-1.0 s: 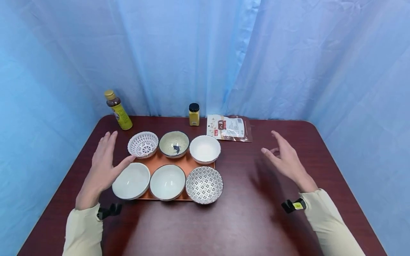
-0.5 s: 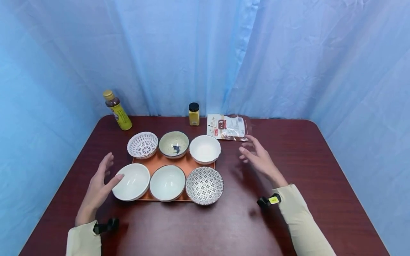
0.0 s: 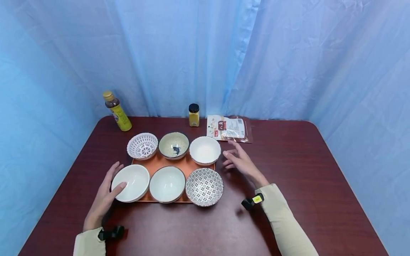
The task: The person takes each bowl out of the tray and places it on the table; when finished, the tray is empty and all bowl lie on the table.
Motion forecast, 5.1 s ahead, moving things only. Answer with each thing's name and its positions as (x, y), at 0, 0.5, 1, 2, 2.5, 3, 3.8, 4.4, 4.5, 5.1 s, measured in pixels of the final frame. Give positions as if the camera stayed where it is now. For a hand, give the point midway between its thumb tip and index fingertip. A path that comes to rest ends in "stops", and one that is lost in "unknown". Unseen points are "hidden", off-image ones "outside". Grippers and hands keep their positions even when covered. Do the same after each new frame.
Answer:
small white bowl with speckled rim: (205, 151) (205, 151) (205, 151) (206, 151) (212, 149) (227, 148) (239, 150) stops
right hand: (229, 146) (222, 145) (218, 146) (219, 146) (226, 144) (240, 145) (252, 147) (250, 146) (249, 146) (259, 144)

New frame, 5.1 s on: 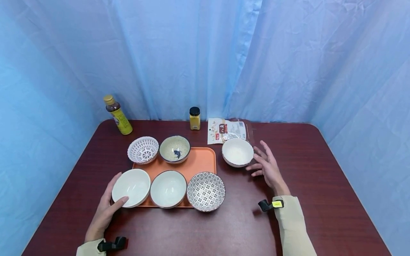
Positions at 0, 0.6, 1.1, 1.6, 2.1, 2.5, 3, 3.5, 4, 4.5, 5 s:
black-and-white patterned bowl: (206, 191) (206, 191) (206, 191) (206, 191) (206, 191) (206, 191) (206, 192) (209, 188) (222, 173) (241, 160) (262, 151)
right hand: (261, 147) (264, 145) (245, 158) (229, 169) (220, 178) (217, 181) (217, 181) (221, 177) (235, 165) (255, 155) (276, 148)

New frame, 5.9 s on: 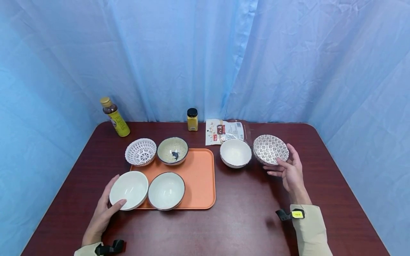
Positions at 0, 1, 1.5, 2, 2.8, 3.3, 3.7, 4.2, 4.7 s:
right hand: (284, 149) (282, 153) (282, 153) (295, 150) (295, 142) (263, 139) (238, 140) (215, 140) (204, 142)

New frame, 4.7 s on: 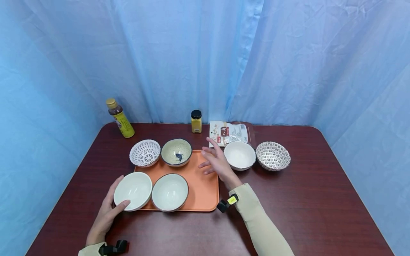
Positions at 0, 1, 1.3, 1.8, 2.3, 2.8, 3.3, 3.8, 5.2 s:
beige bowl with blue fish motif: (177, 152) (177, 152) (177, 152) (177, 153) (177, 153) (182, 153) (192, 150) (202, 150) (244, 144)
right hand: (208, 144) (193, 147) (190, 146) (188, 147) (190, 147) (194, 146) (205, 145) (215, 145) (258, 141)

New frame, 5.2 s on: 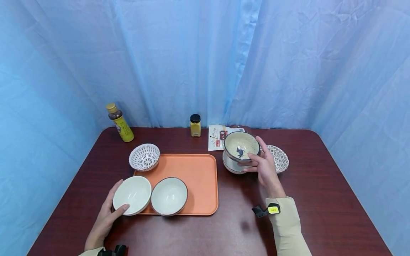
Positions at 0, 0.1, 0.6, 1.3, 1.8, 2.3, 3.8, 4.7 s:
beige bowl with blue fish motif: (242, 147) (245, 147) (261, 144) (283, 144) (301, 148) (310, 153) (305, 158) (305, 158)
right hand: (256, 144) (259, 144) (275, 142) (298, 142) (316, 147) (325, 154) (322, 159) (353, 154)

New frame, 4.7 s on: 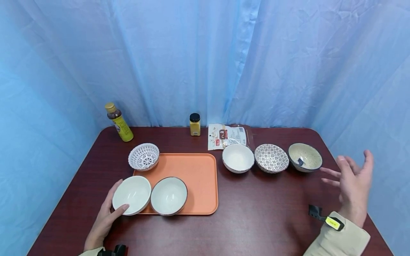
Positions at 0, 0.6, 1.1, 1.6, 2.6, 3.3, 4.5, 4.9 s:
right hand: (353, 153) (321, 142) (270, 143) (223, 158) (191, 181) (182, 184) stops

